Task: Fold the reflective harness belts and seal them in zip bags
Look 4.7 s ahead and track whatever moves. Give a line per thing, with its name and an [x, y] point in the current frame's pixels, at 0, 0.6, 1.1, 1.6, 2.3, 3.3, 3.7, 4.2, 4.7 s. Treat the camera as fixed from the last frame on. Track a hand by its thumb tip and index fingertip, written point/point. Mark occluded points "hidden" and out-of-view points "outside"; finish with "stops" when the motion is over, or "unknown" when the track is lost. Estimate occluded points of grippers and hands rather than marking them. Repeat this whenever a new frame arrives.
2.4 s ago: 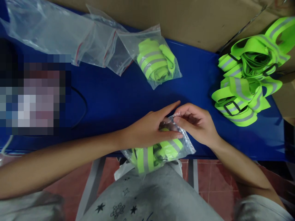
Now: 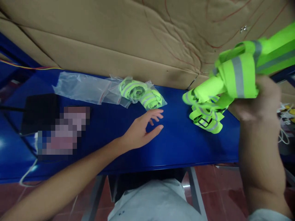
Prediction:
neon reflective harness belt: [237, 71] [166, 121] [165, 121] [164, 120] [145, 136] [154, 140] [155, 142] [152, 146] [151, 141]
left hand: [161, 127]/[163, 112] [163, 120]/[160, 114] unknown
right hand: [237, 78]/[222, 76] [185, 115]/[170, 123] [166, 155]/[159, 138] [191, 135]/[192, 115] [174, 154]/[175, 135] [177, 122]/[172, 126] [172, 128]/[169, 129] [167, 146]/[165, 127] [178, 124]/[180, 111]

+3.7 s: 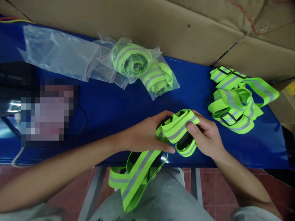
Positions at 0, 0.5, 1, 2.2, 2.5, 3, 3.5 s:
neon reflective harness belt: [157, 150] [152, 151] [150, 144] [165, 146] [164, 146] [164, 142] [170, 134]
left hand: [178, 152]/[178, 126] [169, 134]/[169, 133] [171, 138]/[173, 136] [176, 140]/[174, 123] [173, 141]/[174, 124] [167, 134]/[171, 126] [165, 126]/[168, 102]
right hand: [184, 127]/[178, 128] [173, 152]/[174, 127] [194, 121]/[202, 104] [174, 133]/[167, 127] [174, 132]/[167, 126] [174, 128]/[170, 112] [193, 127]/[182, 105]

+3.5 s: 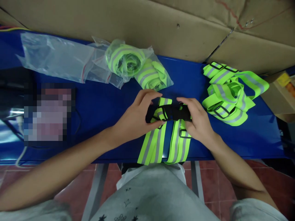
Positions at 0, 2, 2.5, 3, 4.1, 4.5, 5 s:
neon reflective harness belt: [166, 129] hidden hidden [189, 141] [182, 135] [183, 135] [176, 131]

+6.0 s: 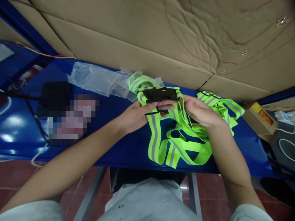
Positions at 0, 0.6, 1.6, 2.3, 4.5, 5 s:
neon reflective harness belt: [171, 126] [169, 127] [168, 125] [162, 112] [166, 104] [161, 90]
left hand: [160, 103]/[168, 101] [165, 105]/[164, 109] [172, 121]/[164, 107] [158, 97]/[149, 96] unknown
right hand: [182, 105]/[167, 99] [169, 114]/[167, 110] [160, 118]/[159, 101] [169, 102]/[181, 115] [192, 164]/[181, 141] [202, 129]/[211, 116]

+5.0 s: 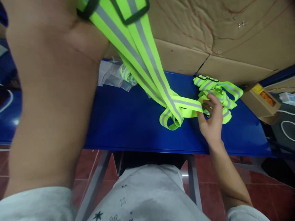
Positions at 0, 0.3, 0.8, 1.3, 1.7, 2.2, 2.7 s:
neon reflective harness belt: [152, 74] [157, 84] [168, 106] [170, 94] [162, 94] [162, 92] [157, 88]
right hand: [196, 111]/[204, 97] [186, 114]/[201, 77] [169, 105]/[167, 89] [175, 83]/[177, 70] [172, 85]/[163, 84] [171, 80]/[164, 78] [162, 70]/[157, 71]

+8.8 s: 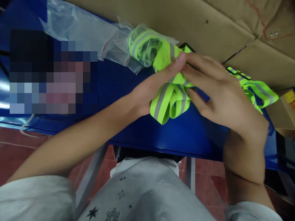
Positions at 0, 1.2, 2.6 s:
neon reflective harness belt: [171, 83] [169, 69] [205, 98]
left hand: [186, 57]/[193, 65] [174, 75]/[176, 74] [122, 36]/[110, 27]
right hand: [185, 93]/[172, 67] [172, 104]/[162, 76] [212, 86]/[208, 86]

